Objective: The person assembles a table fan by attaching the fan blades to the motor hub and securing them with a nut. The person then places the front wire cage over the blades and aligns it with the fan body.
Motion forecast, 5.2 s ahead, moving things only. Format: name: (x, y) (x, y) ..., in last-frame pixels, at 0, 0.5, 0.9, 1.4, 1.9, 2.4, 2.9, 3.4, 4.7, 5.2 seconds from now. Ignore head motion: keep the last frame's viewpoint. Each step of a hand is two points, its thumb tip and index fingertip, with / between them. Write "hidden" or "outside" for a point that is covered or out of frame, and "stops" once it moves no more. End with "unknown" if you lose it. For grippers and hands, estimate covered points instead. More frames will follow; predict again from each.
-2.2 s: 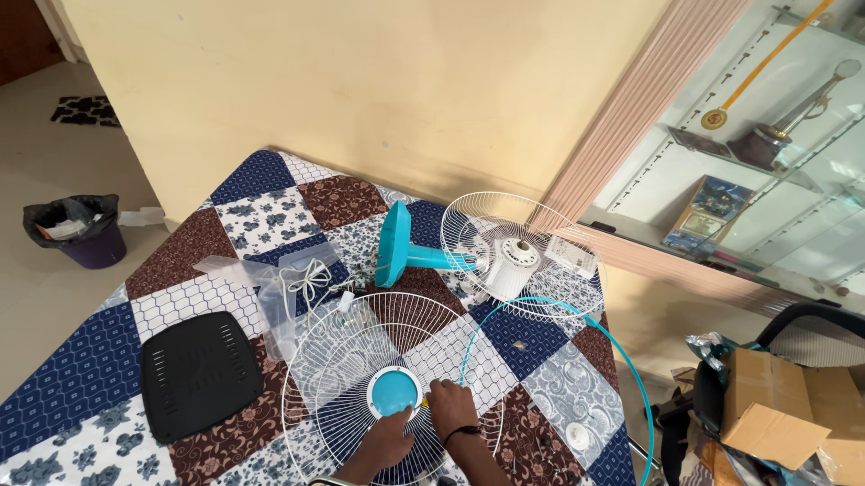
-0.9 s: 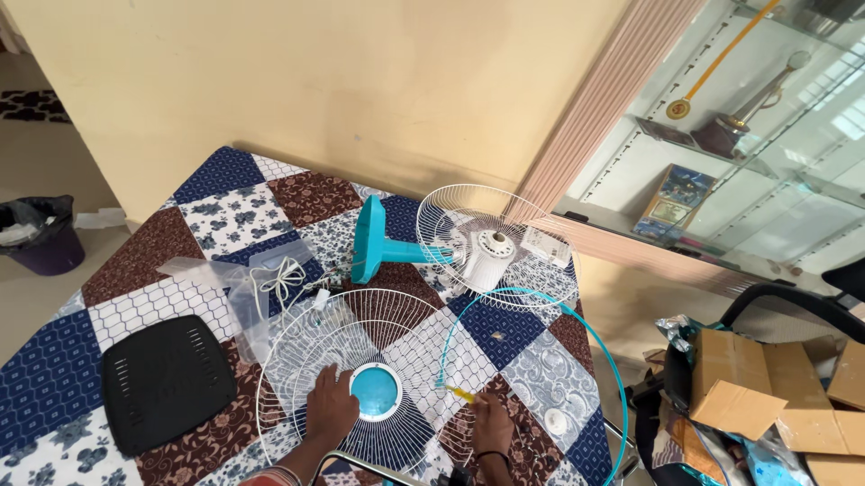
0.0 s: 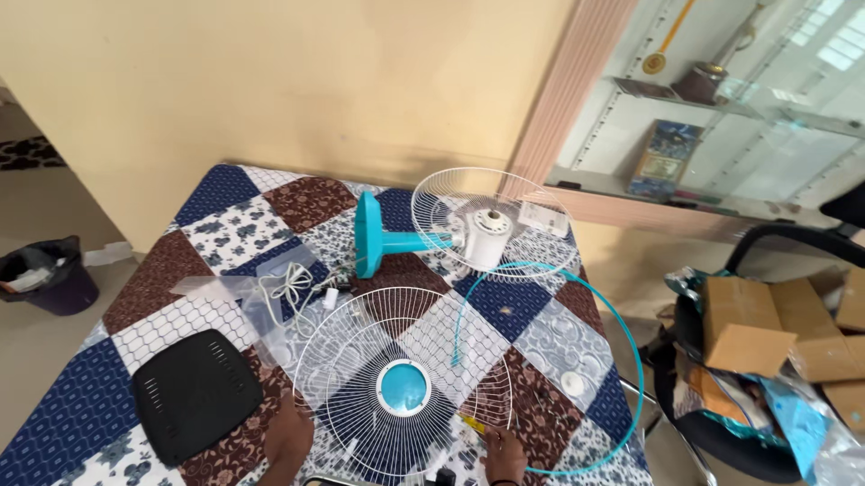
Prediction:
yellow screwdriver: (473, 423) (499, 389) (479, 392) (464, 381) (447, 366) (441, 361) (442, 358) (441, 357) hidden hidden
left hand: (303, 411)/(290, 394) (347, 390)/(330, 360) (411, 396)/(408, 383) (416, 428)/(414, 408) (418, 441)/(414, 410) (411, 430)/(407, 404) (401, 429)/(397, 404) (401, 429)/(397, 404) (393, 409)/(389, 384) (411, 370)/(411, 350)
right hand: (485, 422)/(489, 426) (512, 397)/(515, 396) (488, 393)/(491, 389) (471, 376)/(472, 372) (454, 364)/(454, 356) (449, 359)/(449, 352) (448, 356)/(449, 350) (449, 356)/(449, 349) (424, 351)/(436, 349) (426, 349)/(442, 354)

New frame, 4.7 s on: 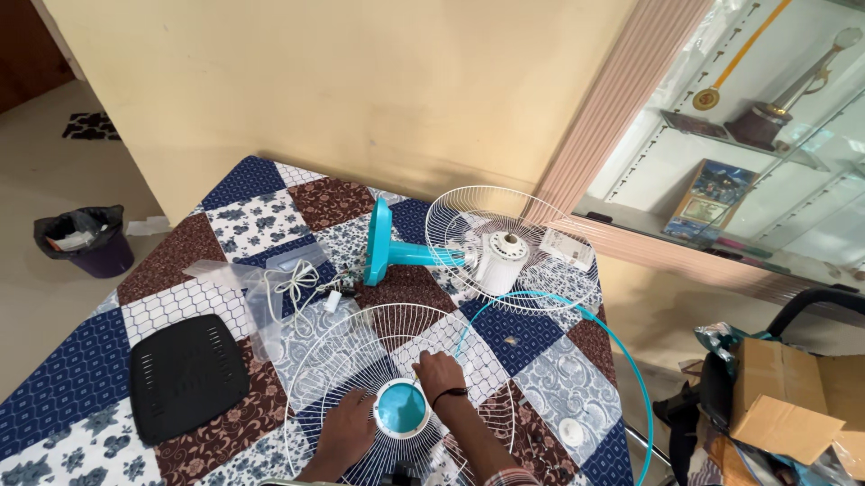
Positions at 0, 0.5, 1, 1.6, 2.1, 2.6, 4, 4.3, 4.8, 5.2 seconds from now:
left hand: (372, 422)/(372, 396) (397, 385)/(401, 363) (419, 381)/(423, 379) (407, 375)/(413, 362) (384, 375)/(387, 360) (417, 387)/(418, 382) (389, 387)/(392, 366) (414, 388)/(417, 376) (411, 378)/(409, 369) (405, 381)/(404, 372)
right hand: (413, 367)/(427, 367) (415, 365)/(432, 373) (415, 374)/(430, 376) (434, 370)/(421, 366) (414, 369)/(429, 375) (414, 373)/(430, 382) (424, 366)/(439, 369) (414, 371)/(434, 380) (421, 379)/(413, 359) (418, 372)/(410, 370)

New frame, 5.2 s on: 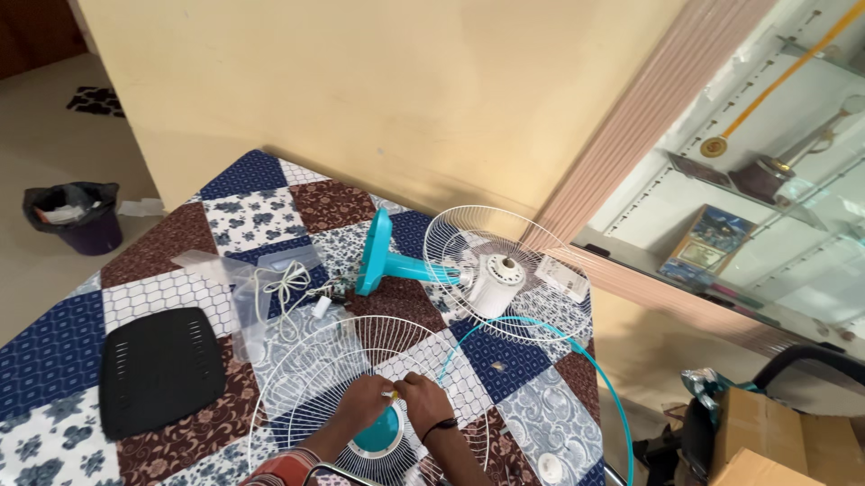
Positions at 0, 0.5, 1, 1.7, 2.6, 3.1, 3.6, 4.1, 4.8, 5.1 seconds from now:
yellow screwdriver: (393, 393) (397, 394) (406, 390) (399, 399) (402, 394) (405, 397) (405, 395) (392, 397) (397, 394) (439, 398)
left hand: (390, 401)/(391, 392) (353, 406)/(360, 394) (355, 413)/(362, 401) (403, 404)/(402, 395) (344, 418)/(346, 390) (339, 421)/(340, 396) (337, 421)/(337, 397) (336, 420)/(336, 397) (339, 417)/(339, 394) (316, 403)/(310, 374)
right hand: (405, 394)/(397, 391) (403, 389)/(407, 387) (409, 382)/(424, 386) (402, 391)/(422, 405) (415, 393)/(411, 386) (417, 397)/(413, 389) (419, 393)/(414, 386) (401, 389)/(399, 385) (395, 385)/(410, 394) (457, 397)/(455, 397)

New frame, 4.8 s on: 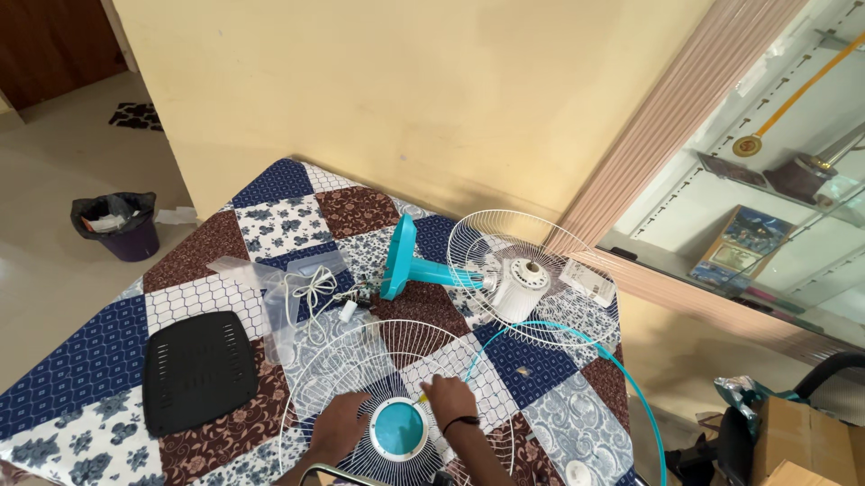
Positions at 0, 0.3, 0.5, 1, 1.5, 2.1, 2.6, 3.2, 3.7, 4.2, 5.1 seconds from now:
white wire front cage with teal center: (399, 428) (403, 432) (403, 432) (387, 430) (315, 388) (282, 363) (272, 316) (300, 265) (317, 263) (313, 259) (262, 281)
yellow screwdriver: (423, 397) (464, 404) (497, 421) (526, 442) (441, 437) hidden hidden hidden hidden hidden hidden
translucent three-blade fan propeller: (270, 279) (270, 279) (270, 279) (270, 279) (270, 279) (270, 279) (270, 279) (270, 279) (270, 279) (268, 286) (60, 230)
left hand: (366, 418)/(366, 395) (344, 403)/(338, 374) (305, 408)/(280, 381) (278, 436)/(279, 430) (189, 444)/(196, 438) (165, 433)/(176, 434) (160, 383)/(171, 385) (210, 342)/(218, 345) (286, 325)/(289, 329) (283, 316)/(286, 317) (83, 290)/(84, 276)
right hand: (421, 388)/(435, 397) (483, 401)/(480, 402) (511, 426)/(504, 425) (532, 452)/(527, 446) (450, 441)/(453, 439) (420, 405)/(425, 409) (348, 384)/(343, 386) (346, 350)/(338, 351) (360, 344)/(361, 345) (360, 333)/(357, 338) (300, 346)/(294, 349)

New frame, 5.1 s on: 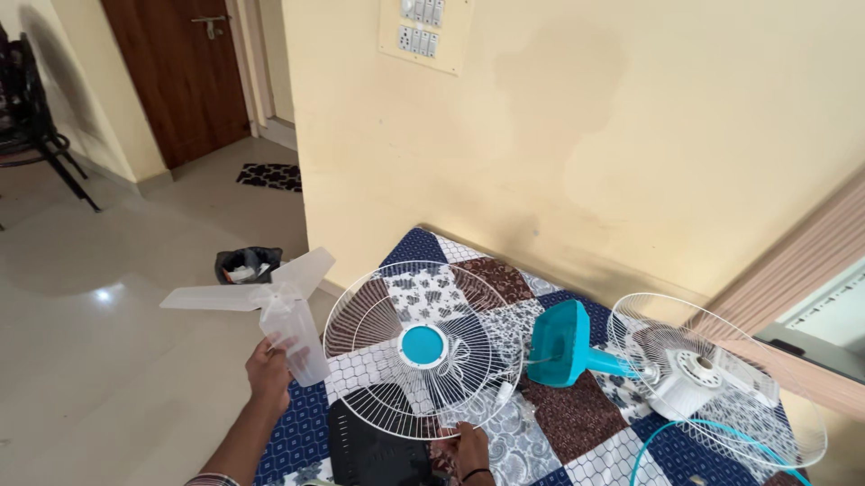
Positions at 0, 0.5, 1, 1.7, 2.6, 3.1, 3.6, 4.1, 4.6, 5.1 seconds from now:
white wire front cage with teal center: (423, 346) (405, 355) (413, 358) stops
translucent three-blade fan propeller: (283, 296) (348, 314) (397, 321) (524, 355) outside outside outside (833, 475) (788, 449) (787, 453)
teal fan body with white motor and rear cage: (624, 367) (624, 367) (624, 367) (624, 367) (624, 367) (624, 367) (624, 367) (604, 359) (605, 359) (599, 368)
left hand: (284, 348)/(281, 334) (338, 366)/(340, 350) (384, 372)/(387, 358) (507, 412)/(505, 394) outside outside (620, 443)/(623, 433) (559, 373)/(541, 352) (570, 383)/(545, 373) (564, 394)/(544, 383)
right hand: (462, 417)/(453, 419) (451, 414)/(442, 427) (484, 427)/(479, 429) (580, 454)/(570, 447) outside outside outside (776, 473)/(776, 460) (738, 451)/(739, 446) (737, 462)/(736, 453)

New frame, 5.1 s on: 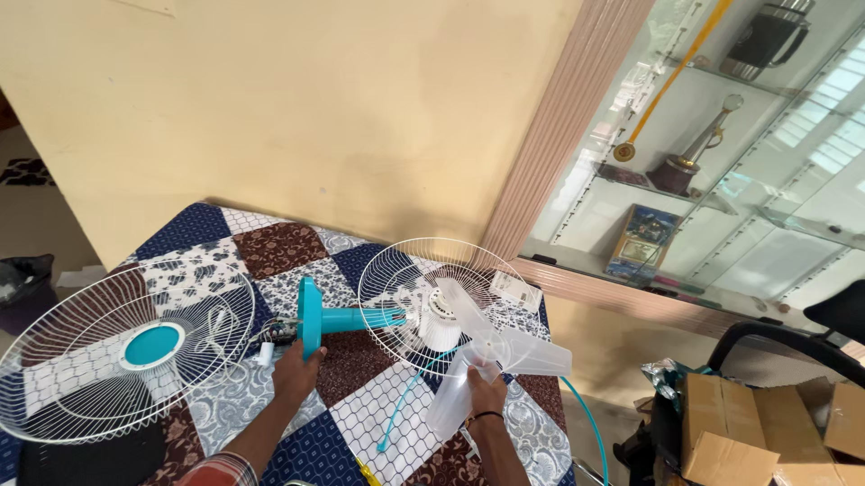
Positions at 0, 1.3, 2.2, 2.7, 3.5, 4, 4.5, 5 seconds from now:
translucent three-blade fan propeller: (489, 348) (462, 411) (498, 409) (498, 445) (498, 450) (500, 470) (517, 446) (457, 386)
teal fan body with white motor and rear cage: (387, 317) (335, 369) (332, 380) (333, 386) stops
left hand: (325, 348)/(311, 344) (241, 403)/(235, 412) (262, 392)/(238, 376) (405, 391)/(406, 365) (413, 407)/(407, 394) stops
right hand: (471, 368)/(473, 360) (449, 436)/(446, 434) (481, 428)/(480, 429) (474, 462)/(475, 458) (474, 464)/(474, 458) (482, 469)/(474, 466) (510, 465)/(496, 468) (454, 412)/(451, 412)

